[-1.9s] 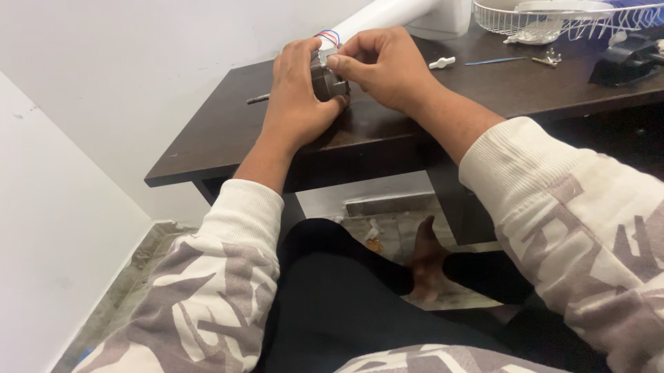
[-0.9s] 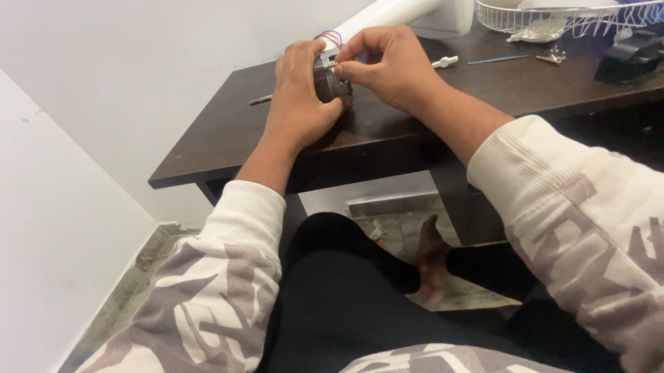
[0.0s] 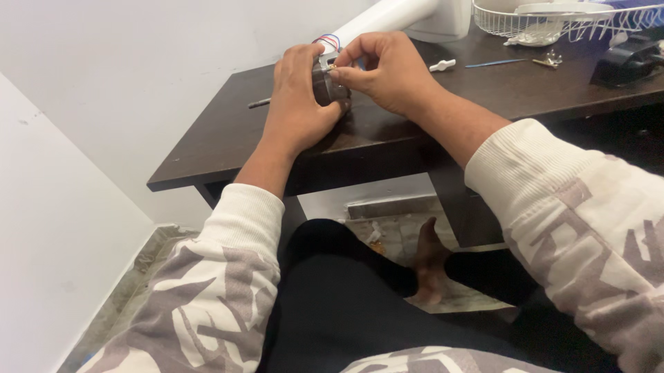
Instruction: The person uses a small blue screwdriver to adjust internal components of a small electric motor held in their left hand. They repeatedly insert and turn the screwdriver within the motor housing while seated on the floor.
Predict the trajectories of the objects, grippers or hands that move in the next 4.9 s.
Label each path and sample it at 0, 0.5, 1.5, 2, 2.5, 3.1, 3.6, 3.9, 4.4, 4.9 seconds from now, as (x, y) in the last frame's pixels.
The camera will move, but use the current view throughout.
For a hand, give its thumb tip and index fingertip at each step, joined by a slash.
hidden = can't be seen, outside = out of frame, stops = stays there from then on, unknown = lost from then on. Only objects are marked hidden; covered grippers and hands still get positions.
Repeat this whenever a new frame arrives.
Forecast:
thin blue screwdriver: hidden hidden hidden (338, 66) (381, 47) (384, 65) (388, 65) (388, 66) (382, 67) hidden
right hand: (335, 72)/(345, 72) (334, 69)/(345, 70) (335, 69)/(341, 66) (345, 67)/(349, 65) (391, 37)/(397, 54) (398, 55)/(401, 65) (397, 48)/(404, 59) (395, 48)/(403, 58) (384, 49)/(393, 60) (390, 23)/(393, 34)

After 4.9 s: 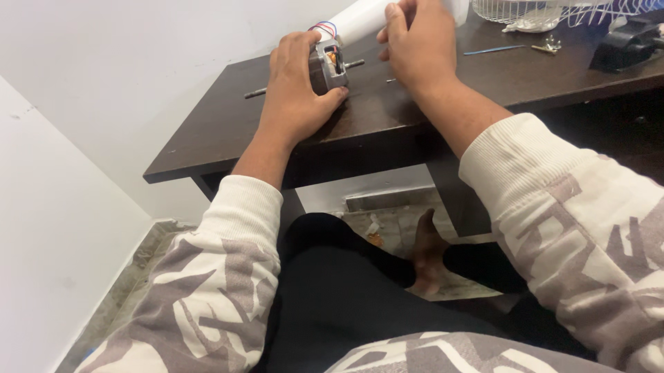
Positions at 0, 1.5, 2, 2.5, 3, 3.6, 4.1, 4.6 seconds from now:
small metal electric motor: (326, 67) (320, 72) (319, 71) (320, 69) (318, 63) (321, 76) (321, 85) (319, 84)
thin blue screwdriver: hidden (406, 76) (406, 76) (407, 92) (411, 113) (393, 80) (386, 97) (393, 90)
white plastic fan stand: (370, 12) (370, 12) (370, 12) (370, 12) (377, 3) (375, 13) (367, 24) (392, 14)
left hand: (343, 93)/(317, 36) (336, 94)/(312, 41) (333, 93)/(310, 38) (334, 92)/(309, 37) (332, 84)/(306, 35) (290, 35)/(291, 19) (345, 30)/(310, 52) (330, 54)/(297, 59)
right hand: (391, 12)/(393, 23) (490, 30)/(491, 36) (462, 11)/(453, 21) (412, 106)/(401, 85) (408, 134)/(397, 114) (386, 85)/(398, 89) (388, 91)/(393, 93) (398, 83)/(399, 87)

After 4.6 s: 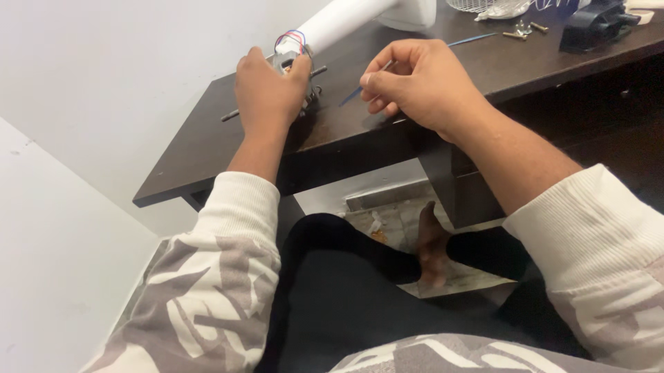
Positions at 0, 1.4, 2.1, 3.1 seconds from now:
small metal electric motor: (295, 87) (266, 88) stops
thin blue screwdriver: (364, 86) (359, 83) (316, 78) (311, 78)
white plastic fan stand: (355, 11) outside outside outside
left hand: (302, 56)/(270, 65) (254, 66)/(254, 52) (255, 59)/(254, 52) (261, 56)/(261, 61)
right hand: (368, 79)/(370, 83) (375, 79)/(359, 70) (321, 70)/(314, 70) (317, 73)/(317, 86)

